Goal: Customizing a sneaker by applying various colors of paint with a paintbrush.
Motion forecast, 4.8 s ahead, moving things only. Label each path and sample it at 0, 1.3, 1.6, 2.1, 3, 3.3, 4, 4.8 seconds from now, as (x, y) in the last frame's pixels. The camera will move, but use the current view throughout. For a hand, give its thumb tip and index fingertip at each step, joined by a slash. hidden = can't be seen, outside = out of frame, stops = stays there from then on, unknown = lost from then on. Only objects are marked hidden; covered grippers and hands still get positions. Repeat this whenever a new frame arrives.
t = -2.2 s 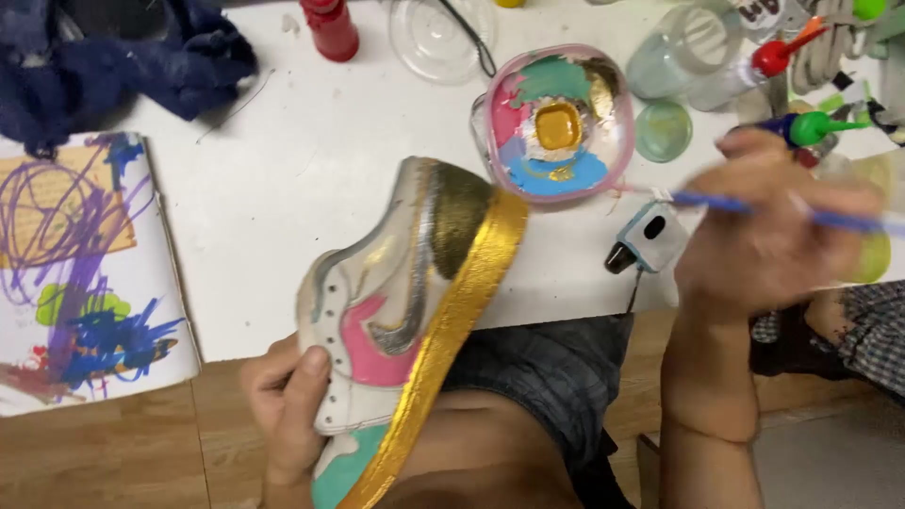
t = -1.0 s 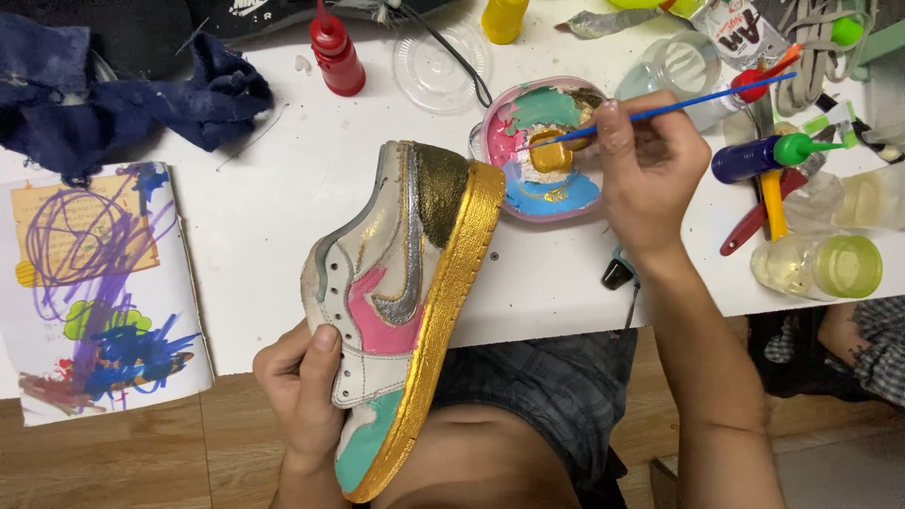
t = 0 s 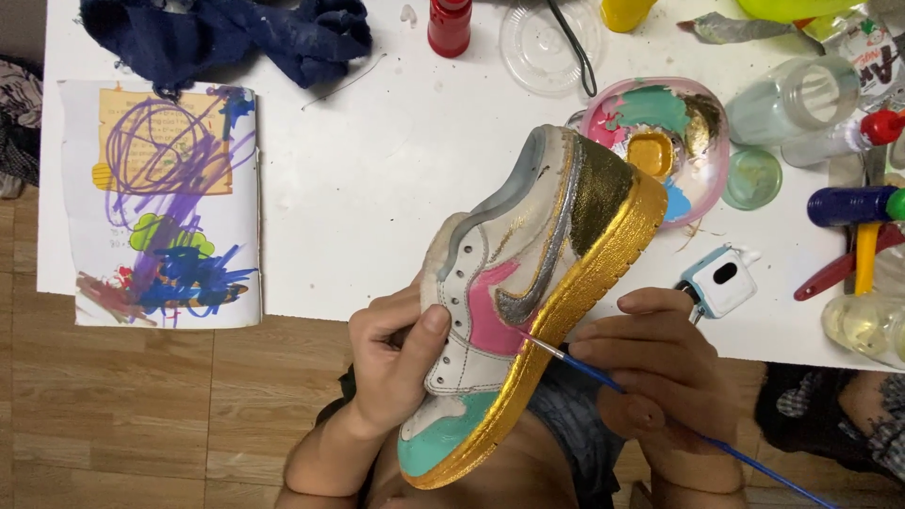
painted sneaker with gold sole: (522, 300) (522, 311) (525, 314) (527, 317) (531, 317) (532, 317) (527, 311) (526, 310)
blue paintbrush: (672, 421) (665, 429) (669, 429) (687, 422) (688, 430) (672, 442) (655, 441) (644, 438)
left hand: (441, 311)/(424, 363) (441, 313)/(413, 364) (448, 315)/(421, 363) (449, 316)/(419, 364) (454, 317)/(426, 365) (459, 318)/(428, 368) (461, 321)/(442, 368) (462, 319)/(453, 363)
right hand: (631, 402)/(619, 395) (637, 422)/(635, 414) (652, 433)/(636, 413) (669, 412)/(653, 416) (660, 426)/(646, 418) (630, 434)/(620, 412) (623, 439)/(624, 421) (619, 445)/(610, 414)

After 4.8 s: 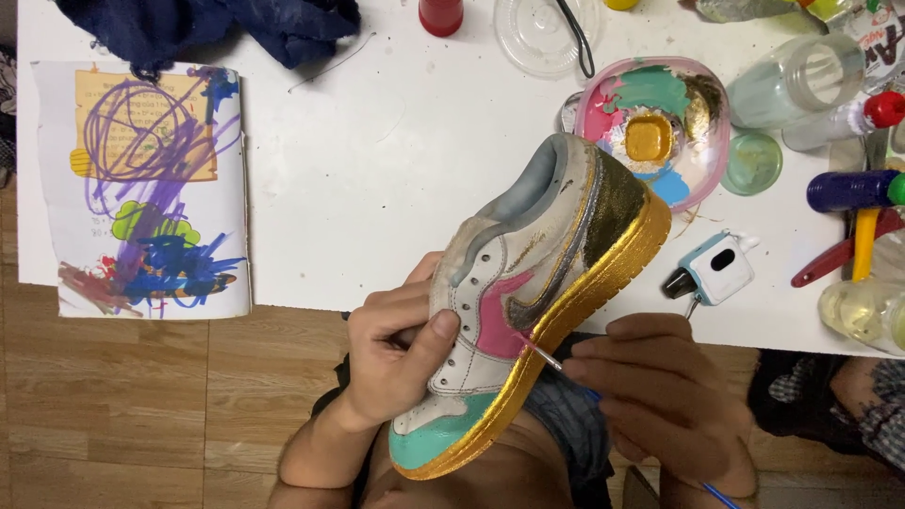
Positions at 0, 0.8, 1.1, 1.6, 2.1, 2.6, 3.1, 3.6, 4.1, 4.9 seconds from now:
blue paintbrush: (639, 431) (652, 435) (666, 434) (666, 433) (628, 437) (630, 431) (634, 436) (611, 437) (619, 438) (617, 433)
left hand: (453, 312)/(444, 356) (449, 317)/(434, 364) (452, 318)/(447, 359) (457, 321)/(463, 353) (459, 328)/(470, 352) (455, 324)/(458, 353) (456, 325)/(460, 353) (459, 327)/(466, 353) (463, 328)/(462, 355) (455, 321)/(444, 359)
right hand: (613, 438)/(605, 406) (621, 433)/(618, 418) (648, 434)/(623, 411) (651, 422)/(634, 418) (615, 462)/(598, 410) (606, 430)/(607, 412) (617, 441)/(611, 416) (588, 457)/(587, 419) (600, 467)/(596, 420) (597, 457)/(589, 411)

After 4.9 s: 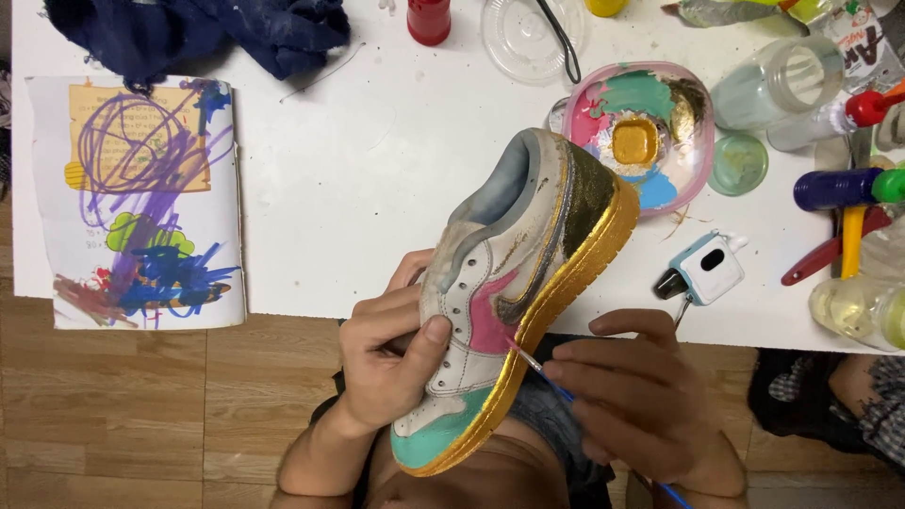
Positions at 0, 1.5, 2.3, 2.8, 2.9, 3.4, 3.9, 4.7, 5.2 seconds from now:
painted sneaker with gold sole: (506, 296) (452, 293) (452, 288) (453, 279) (454, 279) (466, 278) (504, 307) stops
blue paintbrush: (608, 430) (728, 184) (761, 147) (823, 112) (821, 109) (813, 110) (762, 272) (734, 288) (736, 316)
left hand: (445, 322)/(436, 360) (388, 315)/(364, 360) (379, 308)/(361, 354) (389, 305)/(369, 356) (388, 302)/(374, 353) (398, 296)/(393, 341) (438, 313)/(407, 359) (440, 314)/(431, 355) (441, 316)/(433, 356)
right hand: (589, 454)/(580, 409) (674, 162)/(666, 160) (698, 130)/(691, 134) (794, 90)/(761, 103) (803, 85)/(765, 102) (837, 92)/(793, 101) (709, 287)/(711, 251) (682, 292)/(677, 278) (661, 309)/(639, 302)

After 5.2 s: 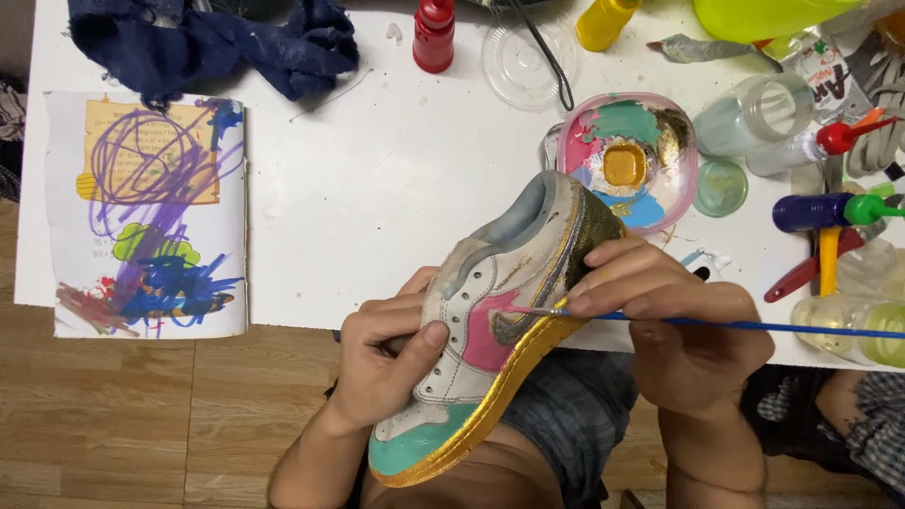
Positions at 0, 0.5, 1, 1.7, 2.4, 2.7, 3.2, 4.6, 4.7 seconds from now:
painted sneaker with gold sole: (499, 322) (501, 324) (501, 324) (504, 328) (511, 328) (511, 330) (512, 352) (514, 357) (515, 359)
blue paintbrush: (717, 324) (716, 338) (704, 363) (707, 383) (711, 398) (712, 354) (709, 225) (704, 243) (710, 247)
left hand: (444, 325)/(434, 365) (449, 325)/(439, 366) (450, 325)/(443, 365) (457, 331)/(457, 365) (466, 336)/(476, 361) (465, 338)/(465, 369) (473, 350)/(484, 371) (481, 347)/(488, 375) (483, 347)/(482, 376)
right hand: (649, 318)/(630, 312) (657, 332)/(620, 320) (629, 327)/(614, 354) (661, 349)/(585, 344) (668, 383)/(646, 377) (672, 351)/(655, 349) (605, 285)/(592, 274) (611, 297)/(600, 282) (620, 306)/(602, 288)

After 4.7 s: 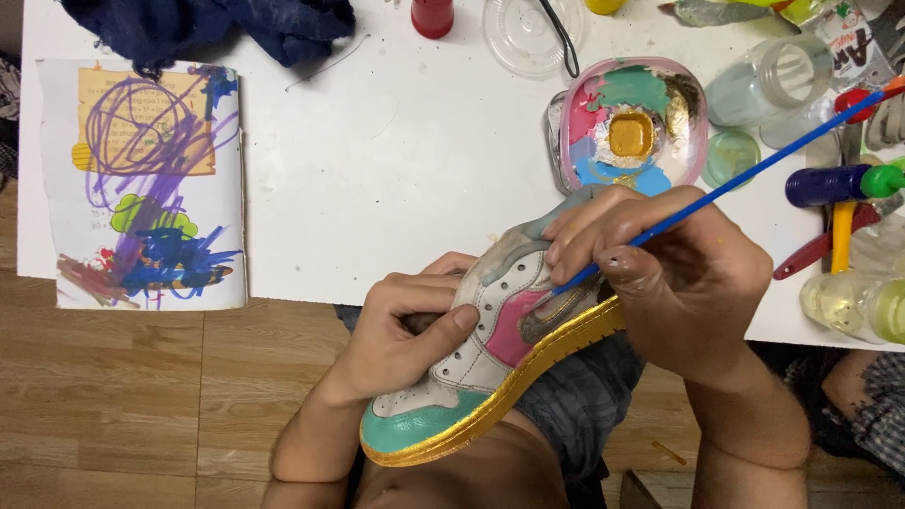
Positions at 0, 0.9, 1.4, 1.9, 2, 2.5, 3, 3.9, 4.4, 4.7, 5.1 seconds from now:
painted sneaker with gold sole: (512, 322) (520, 324) (526, 325) (526, 327) (527, 328) (524, 330) (526, 330) (521, 328) (499, 308) (483, 299) (457, 307)
blue paintbrush: (714, 195) (660, 196) (686, 204) (693, 213) (693, 214) (734, 259) (742, 267) (748, 296) (797, 291) (804, 299) (833, 182)
left hand: (478, 310)/(479, 341) (491, 311)/(488, 345) (497, 314)/(507, 338) (495, 315)/(507, 338) (497, 315)/(503, 339) (493, 317)/(500, 345) (494, 320)/(509, 343) (487, 318)/(498, 343) (449, 297)/(442, 343) (418, 286)/(416, 331) (389, 302)/(368, 352)
right hand: (617, 258)/(601, 245) (575, 259)/(582, 247) (586, 258)/(594, 254) (587, 264)/(592, 263) (588, 255)/(601, 260) (618, 279)/(614, 274) (643, 279)/(617, 289) (683, 285)/(670, 287) (868, 262)/(814, 272) (886, 260)/(811, 285) (800, 151)/(798, 156)

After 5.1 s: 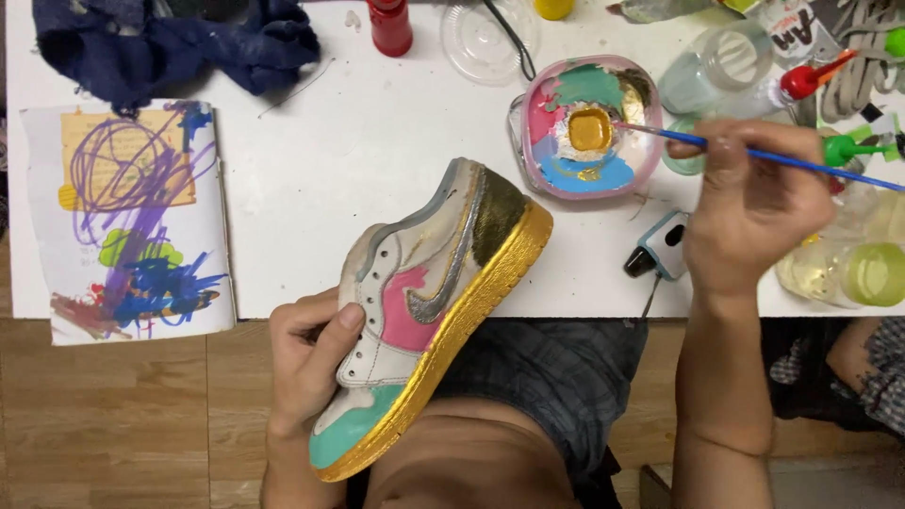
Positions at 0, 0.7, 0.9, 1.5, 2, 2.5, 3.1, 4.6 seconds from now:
painted sneaker with gold sole: (427, 308) (427, 299) (430, 293) (454, 288) (469, 293) (465, 302) stops
blue paintbrush: (761, 156) (639, 119) (645, 118) (710, 74) (692, 166) (659, 233) (640, 252) (648, 279)
left hand: (359, 308)/(345, 359) (358, 297)/(361, 341) (362, 288)/(356, 340) (391, 277)/(393, 326) (411, 280)/(414, 327) (412, 288)/(412, 336) (408, 289)/(408, 336) (412, 293)/(435, 314)
right hand: (726, 129)/(729, 135) (587, 109)/(590, 119) (592, 107)/(594, 116) (704, 52)/(683, 79) (676, 152)/(649, 182) (598, 249)/(575, 245) (597, 253)/(572, 262) (614, 281)/(575, 277)

